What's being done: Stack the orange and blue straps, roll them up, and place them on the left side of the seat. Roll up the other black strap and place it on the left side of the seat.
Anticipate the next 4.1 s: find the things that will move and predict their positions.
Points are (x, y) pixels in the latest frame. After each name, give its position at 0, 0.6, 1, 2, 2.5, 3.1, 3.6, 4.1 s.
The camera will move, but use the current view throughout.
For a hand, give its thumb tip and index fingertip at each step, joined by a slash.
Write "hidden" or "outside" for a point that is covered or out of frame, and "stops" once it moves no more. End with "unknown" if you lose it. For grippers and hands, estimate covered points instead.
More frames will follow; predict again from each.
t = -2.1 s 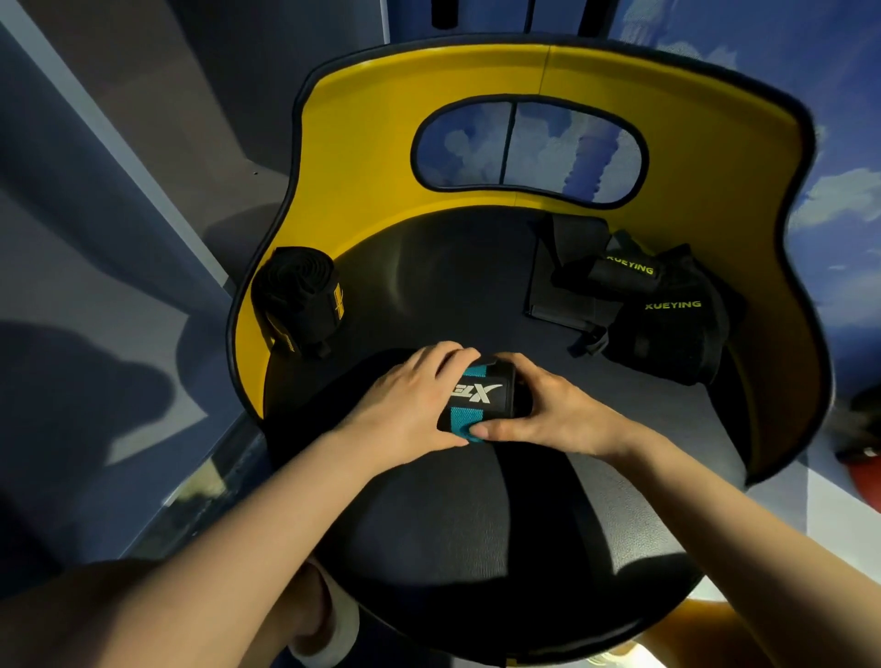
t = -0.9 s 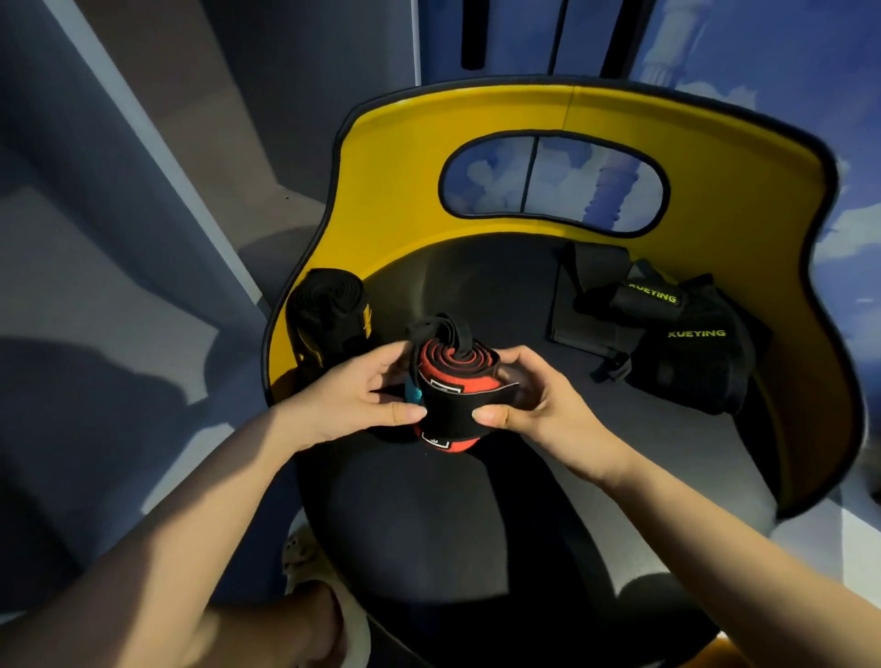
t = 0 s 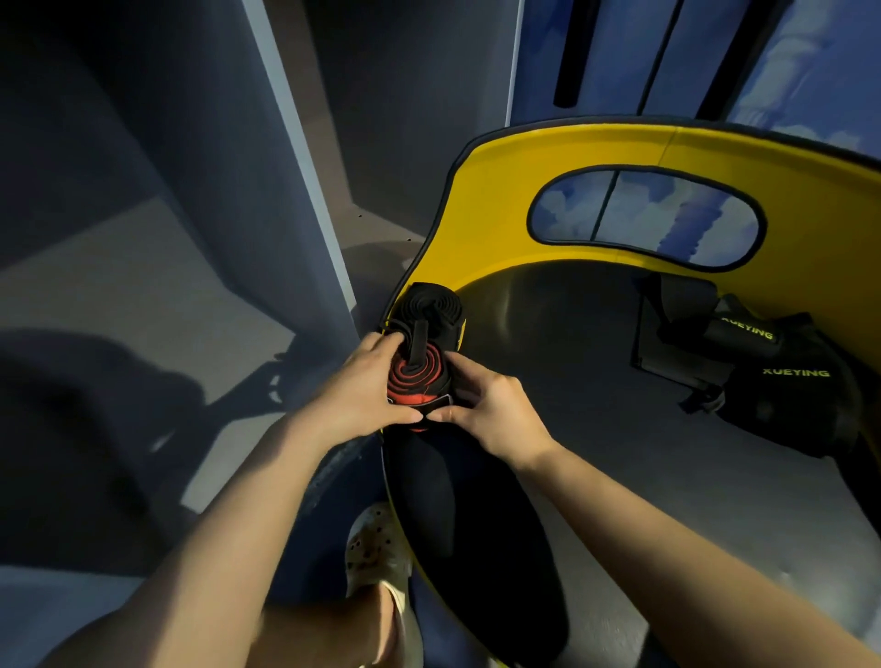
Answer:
black XUEYING strap: (702, 333) (702, 333) (702, 333) (713, 335) (659, 289) (626, 316) (616, 331) (596, 340)
left hand: (424, 414)/(403, 328) (421, 411)/(410, 328) (450, 399)/(408, 315) (703, 376)/(683, 339) (686, 291)/(633, 262) (622, 322)/(626, 295) (586, 297)/(568, 286) (584, 261)/(587, 250)
right hand: (431, 417)/(436, 350) (429, 417)/(440, 350) (450, 426)/(467, 346) (741, 332)/(771, 320) (668, 320)/(695, 262) (638, 319)/(640, 304) (683, 335)/(670, 325) (655, 326)/(674, 338)

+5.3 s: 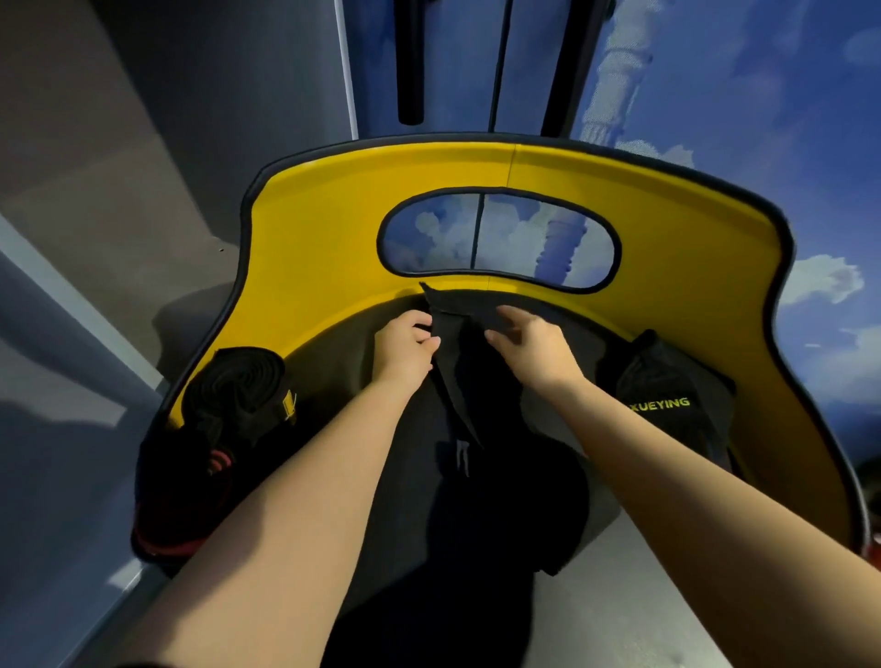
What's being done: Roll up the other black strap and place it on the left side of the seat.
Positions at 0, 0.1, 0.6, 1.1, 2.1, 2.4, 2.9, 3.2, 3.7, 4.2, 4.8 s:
black XUEYING strap: (485, 413) (484, 419) (475, 431) (469, 422) (480, 486) (469, 533) stops
black XUEYING strap: (672, 406) (672, 406) (672, 406) (672, 406) (672, 406) (672, 406) (672, 406) (667, 399) (647, 396) (603, 404) (538, 457)
left hand: (434, 337)/(429, 317) (435, 332)/(431, 315) (445, 387)/(436, 374) (488, 513)/(453, 491) (469, 491)/(446, 427) (468, 531)/(468, 462) (479, 533)/(470, 469) (587, 487)/(579, 441) (648, 369)/(592, 360) (570, 371)/(536, 343) (416, 361)/(422, 350)
right hand: (487, 330)/(499, 302) (481, 362)/(481, 326) (470, 392)/(469, 353) (476, 391)/(481, 354) (505, 545)/(501, 543) (508, 544)/(517, 469) (597, 450)/(614, 416) (663, 423)/(696, 390) (651, 430)/(651, 374) (624, 382)/(659, 417) (652, 411)/(670, 438)

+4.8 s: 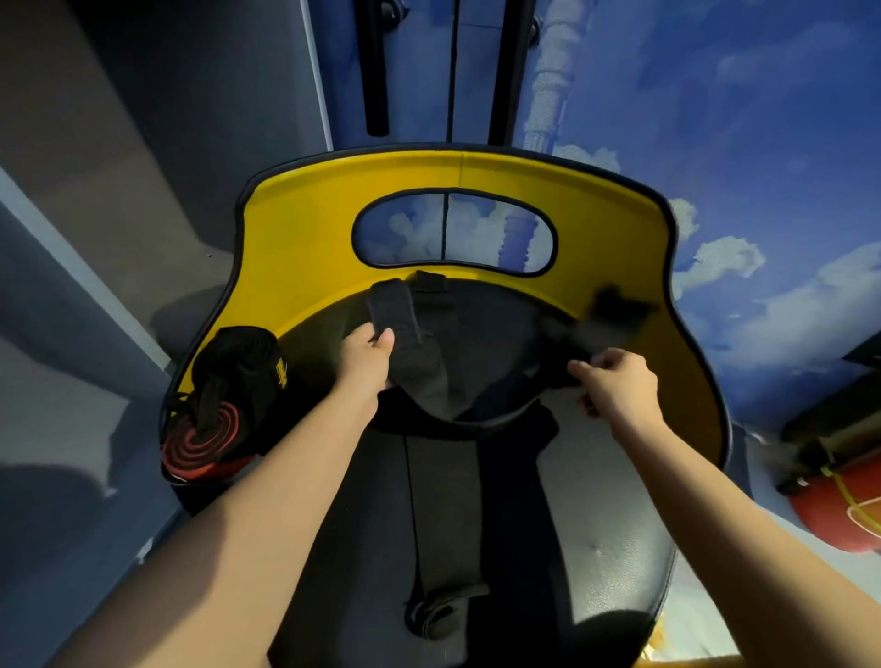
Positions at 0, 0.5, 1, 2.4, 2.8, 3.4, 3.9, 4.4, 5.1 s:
black XUEYING strap: (489, 406) (464, 383) (438, 325) (447, 405) (439, 424) (442, 435) (439, 433) (441, 444) (444, 466)
left hand: (386, 332)/(392, 324) (424, 294)/(416, 294) (418, 322)/(408, 313) (415, 374)/(417, 371) (406, 415)/(395, 383) (409, 423)/(413, 389) (406, 407)/(412, 379) (425, 476)/(433, 468) (441, 600)/(444, 576)
right hand: (574, 361)/(586, 379) (454, 341)/(461, 336) (452, 294)/(462, 297) (466, 404)/(485, 422) (470, 413)/(477, 411) (469, 416)/(469, 401) (466, 422)/(470, 392) (485, 496)/(471, 469) (490, 598)/(478, 543)

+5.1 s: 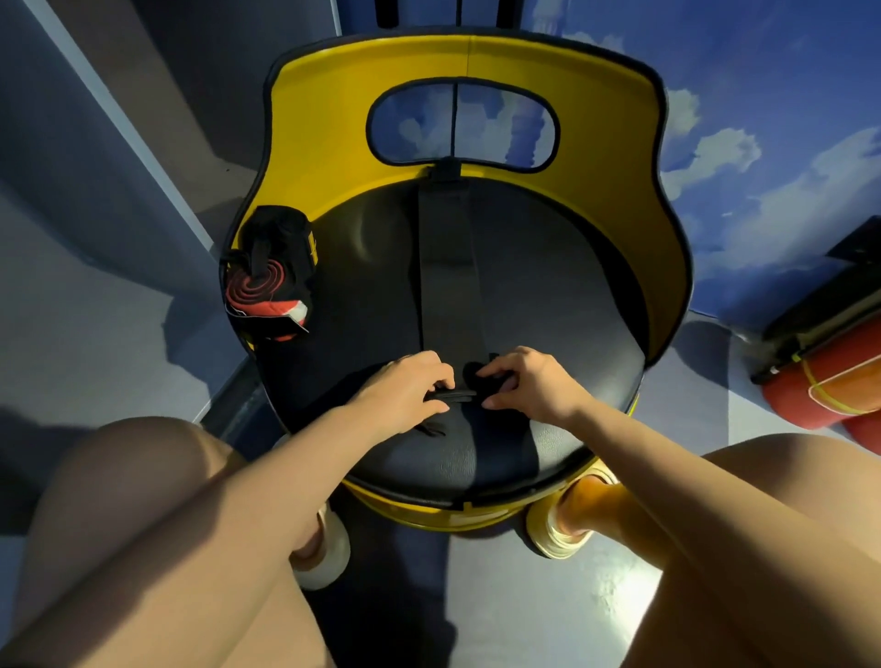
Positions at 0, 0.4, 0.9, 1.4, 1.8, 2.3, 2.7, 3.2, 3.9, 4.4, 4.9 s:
black XUEYING strap: (452, 314) (451, 310) (449, 293) (449, 288) (448, 284) stops
left hand: (449, 406)/(451, 391) (450, 397)/(447, 397) (446, 385)/(448, 386) (442, 372)/(443, 380) (457, 366)/(449, 363) (452, 373)/(445, 365) (444, 357)/(443, 356) (447, 359)/(444, 340) (449, 363)/(444, 355) (453, 367)/(451, 349) (447, 352)/(444, 347)
right hand: (486, 406)/(479, 373) (473, 401)/(470, 383) (475, 400)/(469, 385) (475, 374)/(471, 369) (473, 369)/(475, 370) (470, 364)/(470, 362) (472, 362)/(466, 350) (476, 355)/(473, 342) (473, 370)/(467, 345) (473, 365)/(467, 354) (473, 364)/(465, 341)

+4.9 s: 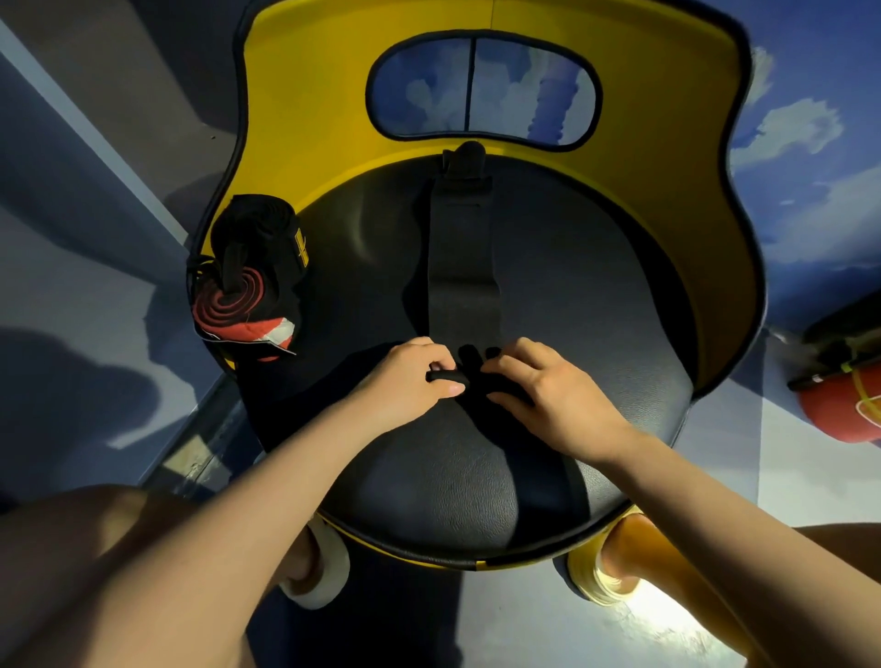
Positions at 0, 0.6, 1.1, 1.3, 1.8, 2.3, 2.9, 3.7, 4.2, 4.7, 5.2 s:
black XUEYING strap: (463, 292) (465, 294) (467, 302) (466, 303) (469, 311) (471, 312) (472, 309) (469, 312) (472, 312) (468, 319) (468, 323)
left hand: (460, 381)/(456, 372) (460, 390)/(461, 356) (461, 401)/(458, 377) (467, 400)/(467, 356) (480, 415)/(476, 342) (468, 401)/(464, 363) (464, 380)/(462, 352) (457, 376)/(451, 337) (461, 380)/(445, 332) (461, 392)/(466, 342) (466, 380)/(464, 338)
right hand: (491, 397)/(481, 368) (493, 389)/(477, 358) (489, 416)/(482, 379) (490, 408)/(478, 378) (489, 400)/(472, 376) (488, 381)/(489, 373) (493, 407)/(484, 366) (492, 374)/(500, 347) (495, 373)/(506, 341) (488, 379)/(491, 379) (482, 376)/(489, 342)

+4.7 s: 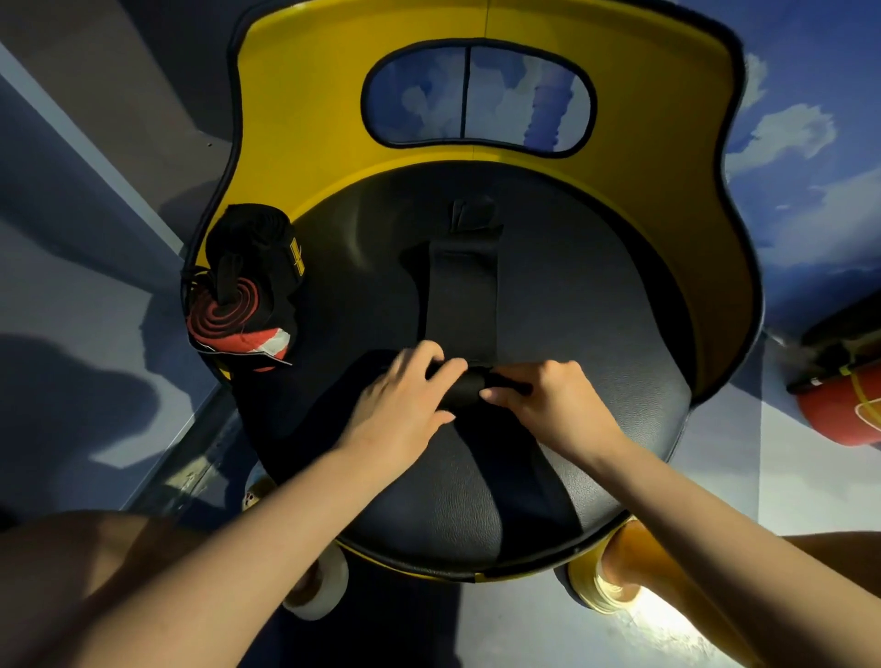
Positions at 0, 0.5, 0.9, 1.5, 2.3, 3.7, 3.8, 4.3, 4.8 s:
black XUEYING strap: (464, 328) (464, 332) (458, 339) (465, 347) (474, 347) (475, 363) (475, 363) (474, 363) (466, 353)
left hand: (458, 402)/(463, 351) (463, 389)/(461, 347) (465, 400)/(462, 348) (462, 392)/(453, 371) (460, 382)/(464, 346) (478, 412)/(476, 358) stops
right hand: (485, 388)/(488, 388) (479, 386)/(486, 351) (491, 399)/(478, 353) (494, 388)/(490, 350) (479, 413)/(474, 361) (474, 401)/(467, 365) (473, 389)/(475, 371) (490, 299)/(492, 310) (486, 285)/(493, 277)

